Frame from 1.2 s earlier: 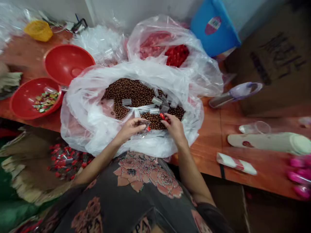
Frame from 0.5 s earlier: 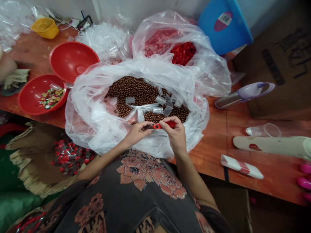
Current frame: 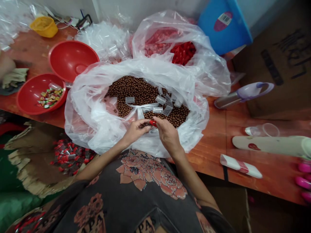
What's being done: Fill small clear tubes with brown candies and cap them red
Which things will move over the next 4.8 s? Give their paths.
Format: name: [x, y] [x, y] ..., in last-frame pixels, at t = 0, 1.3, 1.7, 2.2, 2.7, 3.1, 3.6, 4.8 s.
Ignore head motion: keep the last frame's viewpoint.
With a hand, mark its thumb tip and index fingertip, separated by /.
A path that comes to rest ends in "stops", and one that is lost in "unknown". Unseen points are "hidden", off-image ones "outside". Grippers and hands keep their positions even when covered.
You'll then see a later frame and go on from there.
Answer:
clear plastic tube: [147, 124] [149, 126] [150, 128] [145, 132] [146, 133] [146, 135] [148, 138] [146, 125]
red plastic cap: [153, 123] [153, 123] [153, 123] [150, 126] [149, 126] [148, 128] [150, 131] [147, 122]
left hand: [151, 127]/[153, 122] [153, 129]/[154, 123] [153, 130]/[155, 123] [147, 119]/[153, 120] [146, 115]/[155, 124] [146, 118]/[155, 124] [151, 125]/[158, 130] [148, 133]/[149, 120]
right hand: [158, 125]/[152, 117] [145, 134]/[150, 116] [147, 134]/[151, 119] [152, 132]/[152, 122] [143, 140]/[147, 121] [144, 140]/[147, 123] [144, 143]/[148, 126] [151, 129]/[147, 122]

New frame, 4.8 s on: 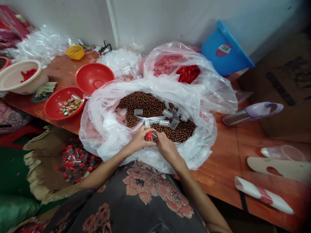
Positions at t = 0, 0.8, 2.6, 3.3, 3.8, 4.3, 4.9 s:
clear plastic tube: [154, 137] [142, 132] hidden hidden hidden hidden hidden
red plastic cap: [155, 134] [146, 130] hidden hidden hidden hidden hidden
red-capped candy tube: [148, 137] [134, 142] hidden hidden hidden hidden hidden
clear plastic tube: [138, 112] [138, 112] [139, 112] [145, 112] [139, 114] [136, 109] [144, 113]
handful of red caps: hidden hidden hidden [177, 119] [175, 126] stops
left hand: [155, 145]/[156, 133] [140, 130]/[140, 130] [135, 117]/[141, 110] [146, 115]/[149, 112] [139, 116]/[140, 111] [138, 111]/[140, 105] [150, 114]/[147, 111]
right hand: [158, 141]/[154, 134] [142, 135]/[141, 127] unknown

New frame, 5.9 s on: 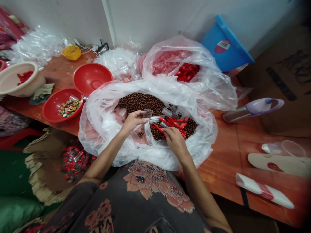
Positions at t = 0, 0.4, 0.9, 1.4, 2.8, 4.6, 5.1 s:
clear plastic tube: [147, 113] [146, 121] [147, 128] [152, 129] [152, 139] [146, 133] [153, 140]
red plastic cap: [158, 128] [157, 129] [159, 127] [162, 126] [156, 133] [151, 125] [158, 134]
left hand: [150, 121]/[149, 115] [149, 126]/[148, 120] [149, 132]/[148, 125] [152, 134]/[152, 128] [151, 127]/[158, 131] [145, 116]/[158, 123] [154, 121]/[167, 130]
right hand: [165, 133]/[160, 130] [163, 132]/[161, 129] [158, 129]/[157, 124] [165, 129]/[162, 122] [151, 146]/[154, 129] unknown

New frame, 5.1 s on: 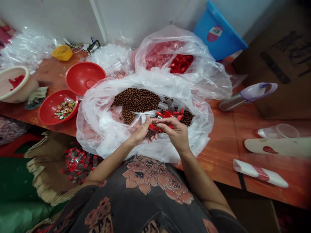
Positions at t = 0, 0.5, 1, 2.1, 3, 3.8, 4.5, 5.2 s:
clear plastic tube: hidden hidden hidden [162, 120] [145, 105] [146, 110] [152, 125] [155, 129]
red plastic cap: hidden hidden hidden hidden [164, 117] [163, 115] [166, 117] [158, 123]
left hand: [149, 115]/[163, 123] [147, 116]/[162, 121] [145, 116]/[160, 121] [160, 120]/[164, 123] [147, 107]/[147, 106] [145, 111]/[145, 102] [152, 127]/[154, 121] [154, 129]/[155, 123]
right hand: [159, 123]/[159, 121] [162, 124]/[159, 123] [148, 142]/[153, 120] [161, 137]/[158, 133] [170, 118]/[166, 117] [162, 118]/[161, 117] [168, 115]/[172, 108] [155, 136]/[156, 120]

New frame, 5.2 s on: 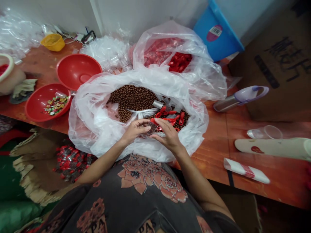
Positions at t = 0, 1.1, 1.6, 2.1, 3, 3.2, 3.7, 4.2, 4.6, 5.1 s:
clear plastic tube: [152, 128] [146, 133] [145, 135] [149, 136] [146, 139] stops
red plastic cap: [155, 122] [148, 126] [150, 127] [150, 129] [147, 131] [149, 132] stops
clear plastic tube: [158, 104] [158, 104] [158, 104] [158, 104] [159, 104] [159, 106] [137, 105] [149, 100] [152, 99] [149, 98]
left hand: [151, 128]/[152, 121] [147, 120]/[156, 122] [147, 122]/[154, 121] [145, 119]/[157, 128] [157, 106]/[158, 103] [159, 108]/[160, 103] [139, 107]/[138, 104] [152, 102]/[148, 100] [155, 101]/[151, 100] [150, 103]/[148, 98]
right hand: [151, 135]/[154, 119] [144, 140]/[148, 124] [159, 128]/[159, 125] [148, 136]/[150, 125] [144, 145]/[147, 129] [148, 141]/[149, 127] [165, 119]/[161, 116] [164, 118]/[160, 115] [158, 118]/[156, 114] [157, 117]/[159, 118]

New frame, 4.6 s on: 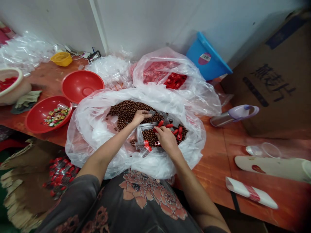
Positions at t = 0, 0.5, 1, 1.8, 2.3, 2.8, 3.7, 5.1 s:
clear plastic tube: [151, 113] [147, 114] [147, 124] [148, 136] [152, 142] [152, 143] [153, 147] [151, 153]
red plastic cap: hidden [160, 129] [167, 124] [170, 134] [163, 133] [166, 134] [159, 142] [153, 145]
left hand: [153, 116]/[150, 114] [149, 118]/[147, 113] [149, 130]/[149, 123] [149, 140]/[151, 134] [150, 145]/[153, 141] [149, 146]/[152, 142] [152, 147]/[154, 144] [146, 134]/[159, 142]
right hand: [157, 132]/[155, 128] [156, 131]/[158, 132] [168, 130]/[167, 123] [166, 133]/[171, 131] [161, 134]/[161, 126] [165, 136]/[166, 127] [147, 159]/[156, 138] [151, 148]/[152, 138]

